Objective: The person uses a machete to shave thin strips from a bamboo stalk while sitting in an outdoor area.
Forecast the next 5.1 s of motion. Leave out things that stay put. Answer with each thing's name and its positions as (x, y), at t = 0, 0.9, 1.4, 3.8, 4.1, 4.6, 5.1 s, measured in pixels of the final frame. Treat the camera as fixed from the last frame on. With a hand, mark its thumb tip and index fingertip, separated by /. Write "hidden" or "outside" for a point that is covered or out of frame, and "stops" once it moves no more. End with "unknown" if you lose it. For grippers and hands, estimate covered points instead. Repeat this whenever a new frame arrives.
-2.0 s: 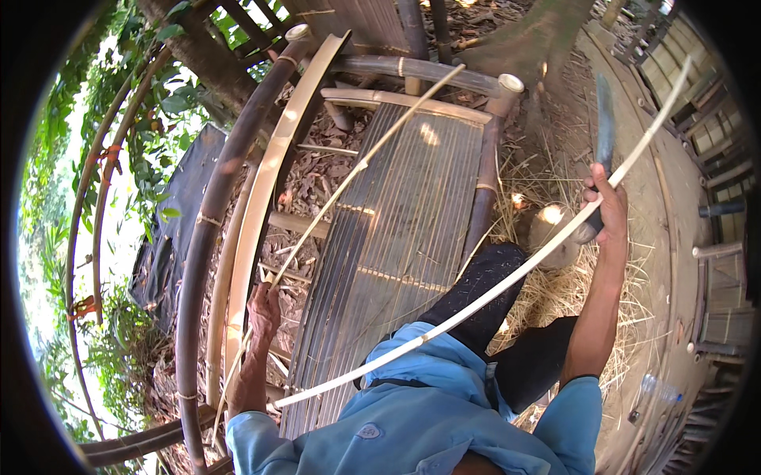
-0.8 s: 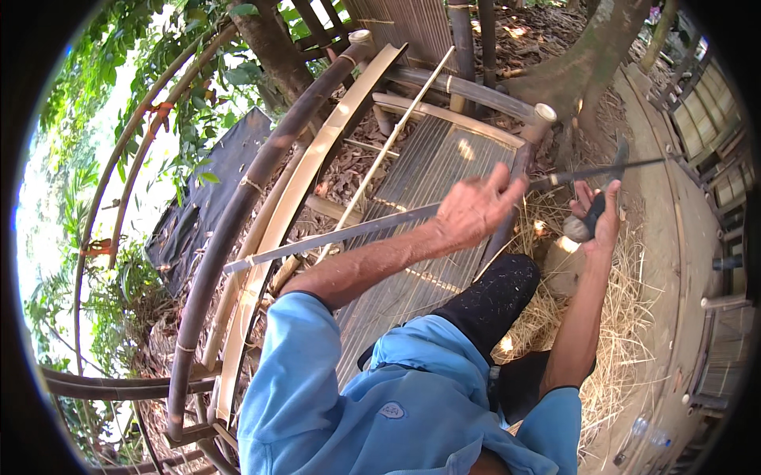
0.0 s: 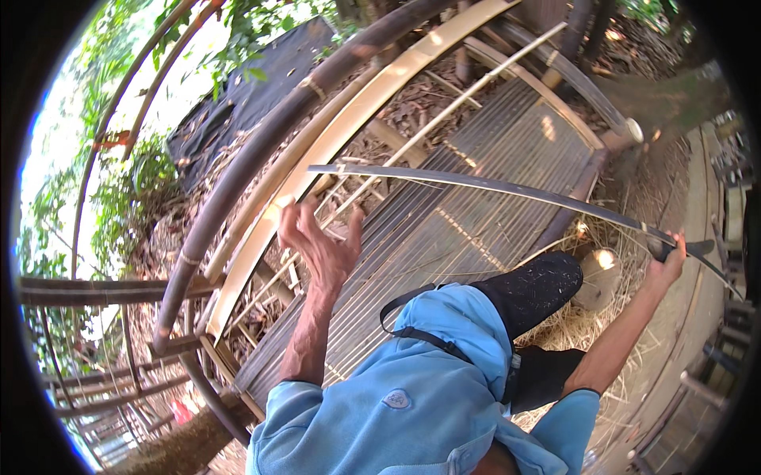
machete: (684, 248) (684, 237) (704, 286) (580, 306) (584, 311) (621, 283) (588, 312)
long bamboo strip with dark outer skin: (547, 197) (526, 189) (572, 188) (630, 295) (629, 295) (631, 308) (635, 309)
thin pale bamboo strip: (398, 154) (382, 181) (533, 111) stops
left hand: (358, 215)/(313, 198) (327, 213)/(332, 216) (259, 209)/(223, 199) unknown
right hand: (681, 230)/(677, 235) (677, 218)/(673, 224) (707, 276)/(706, 277) (555, 322)/(565, 322) (565, 325)/(573, 325) (589, 327)/(597, 328) (567, 328)/(574, 327)

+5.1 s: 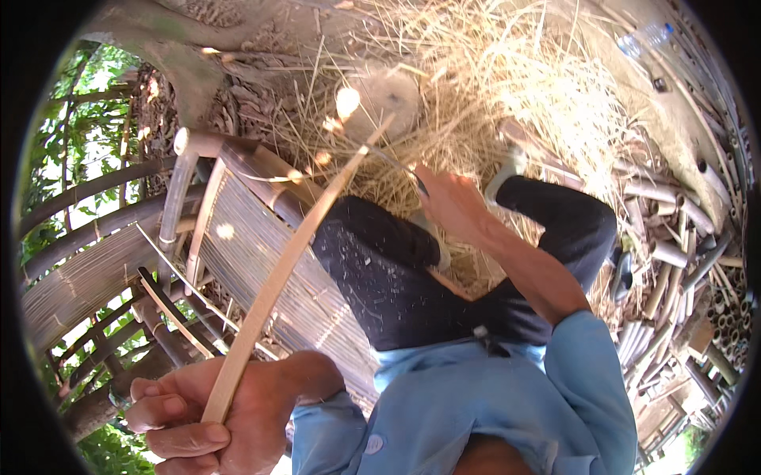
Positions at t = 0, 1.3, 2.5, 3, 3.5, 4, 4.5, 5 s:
machete: (392, 164) (285, 249) (351, 170) (445, 170) (323, 171) (324, 207) (323, 206) (317, 222)
long bamboo strip with dark outer skin: (285, 261) (267, 261) (284, 212) (279, 213) (283, 245) (292, 251) (295, 234) (291, 224)
left hand: outside/(211, 460) (170, 464)/(179, 413) (129, 417)/(144, 394) (107, 395)/(122, 381) outside/(200, 430) outside/(221, 437) (189, 467)/(194, 435) (167, 441)/(181, 415)
right hand: (418, 199)/(417, 184) (367, 254)/(366, 242) (398, 190)/(399, 183) (447, 173)/(450, 159) (385, 219)/(399, 208) (371, 248)/(380, 238) (384, 220)/(389, 214) (383, 215)/(385, 208)

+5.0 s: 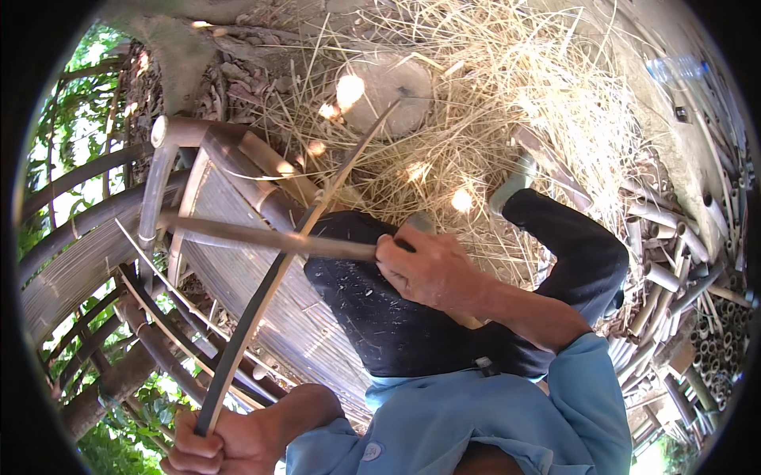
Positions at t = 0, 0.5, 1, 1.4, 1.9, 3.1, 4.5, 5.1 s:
machete: (312, 245) (436, 170) (407, 168) (279, 304) (322, 229) (269, 359) (457, 164) (546, 43)
long bamboo strip with dark outer skin: (283, 261) (293, 238) (257, 280) (278, 308) (282, 275) (280, 326) (273, 226) hidden
right hand: (389, 240)/(392, 232) (431, 177)/(432, 171) (425, 198)/(430, 187) (366, 324)/(367, 310) (383, 248)/(386, 238) (376, 354)/(363, 342) (454, 170)/(458, 154) (551, 106)/(559, 113)

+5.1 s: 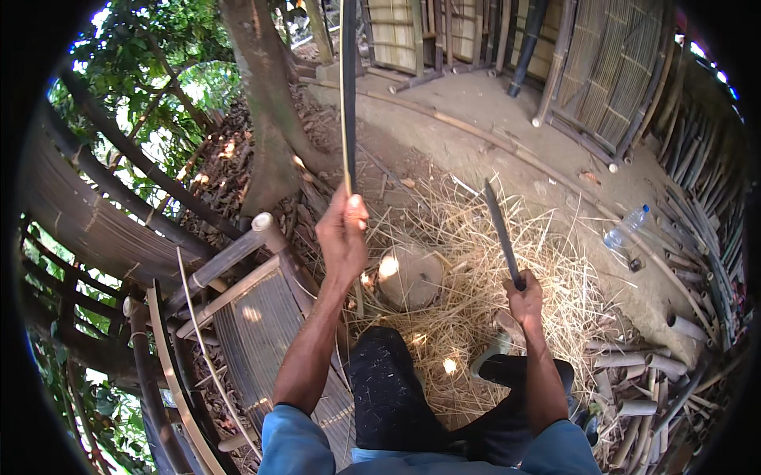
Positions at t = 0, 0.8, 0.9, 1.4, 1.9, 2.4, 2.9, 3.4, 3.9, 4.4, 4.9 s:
machete: (505, 243) (384, 323) (396, 312) (514, 180) (395, 366) (519, 206) (373, 399) (351, 396) (363, 406) (385, 397) (446, 327)
long bamboo strip with dark outer skin: (348, 160) (379, 299) (384, 301) (421, 301) (402, 320) (422, 330) (370, 309) (333, 325) (361, 342) (374, 341) (373, 320)
left hand: (358, 199)/(358, 181) (379, 338)/(387, 328) (383, 345)/(389, 334) (373, 416)/(375, 408) (384, 379)/(393, 364) (376, 436)/(382, 425) (348, 372)/(356, 354) (321, 373)/(325, 352) (346, 380)/(350, 357) (360, 378)/(363, 351) (366, 364)/(375, 354)
right hand: (505, 279)/(512, 284) (402, 349)/(436, 333) (412, 344)/(442, 329) (514, 211)/(525, 226) (408, 379)/(436, 368) (522, 244)/(530, 254) (434, 422)/(448, 387) (483, 440)/(492, 410) (489, 445)/(491, 409) (482, 391)/(486, 370) (450, 375)/(459, 359)

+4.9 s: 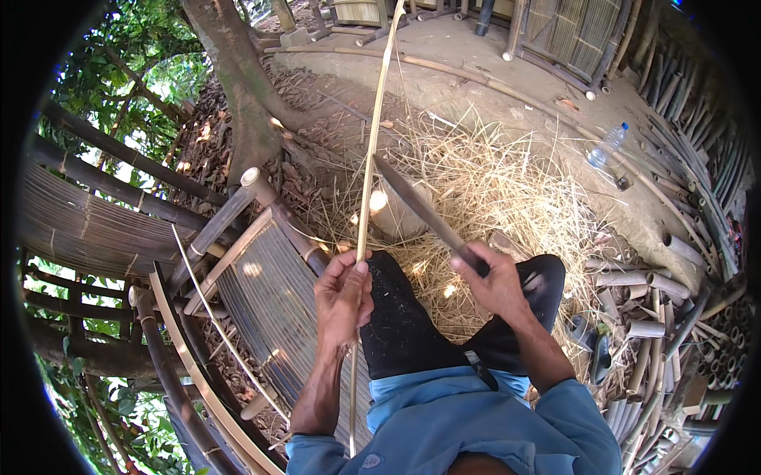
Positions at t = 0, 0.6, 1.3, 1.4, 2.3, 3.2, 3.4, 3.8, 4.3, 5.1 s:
machete: (438, 223) (411, 226) (483, 107) (456, 140) (398, 263) (479, 173) (448, 193) (395, 245) (404, 281) (349, 298)
long bamboo strip with dark outer skin: (364, 220) (399, 218) (404, 208) (396, 227) (381, 217) (394, 235) (332, 246) (295, 288) (302, 331) (339, 345)
left hand: (364, 264)/(371, 257) (384, 280)/(398, 269) (378, 355)/(379, 340) (383, 330)/(388, 316) (374, 300)/(378, 286) (230, 361)/(233, 358) (283, 348)/(286, 335) (144, 370)/(160, 361) (170, 468)/(194, 445) outside/(269, 470)
right hand: (450, 271)/(456, 255) (422, 253)/(448, 244) (494, 133)/(515, 155) (473, 156)/(497, 172) (421, 257)/(448, 241) (458, 166)/(457, 177) (428, 182)/(427, 196) (406, 278)/(408, 268) (419, 311)/(416, 294) (397, 346)/(402, 340)

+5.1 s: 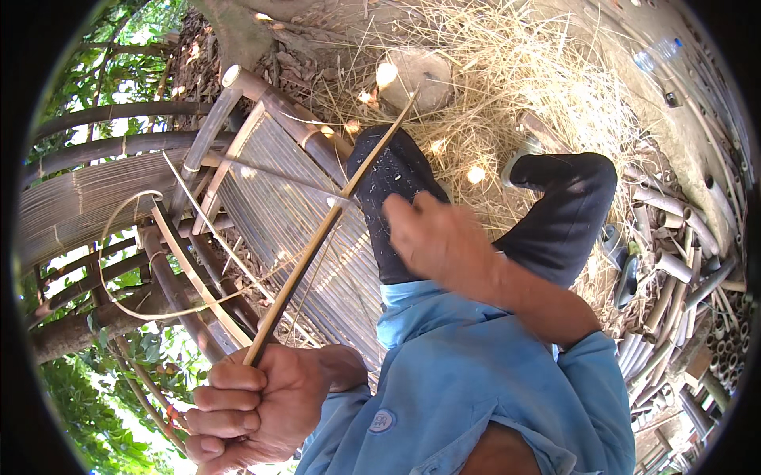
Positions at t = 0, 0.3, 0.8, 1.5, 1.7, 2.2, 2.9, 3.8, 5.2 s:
machete: (327, 194) (321, 207) (371, 156) (429, 122) (378, 178) (305, 322) (374, 147) (332, 215) (440, 110)
long bamboo strip with dark outer skin: (303, 264) (305, 251) (329, 213) (315, 221) (332, 233) (340, 249) (344, 226) (322, 217) (336, 167)
left hand: outside/(222, 440) (207, 474)/(224, 438) (202, 469)/(219, 443) (189, 471)/(202, 453) outside/(268, 464) outside/(290, 463) outside/(277, 470) outside/(249, 463) outside/(196, 457)
right hand: (393, 252)/(398, 244) (394, 237)/(401, 236) (419, 175)/(421, 169) (445, 144)/(451, 139) (419, 201)/(429, 196) (398, 283)/(397, 274) (428, 166)/(428, 162) (416, 233)/(423, 224) (449, 126)/(444, 116)

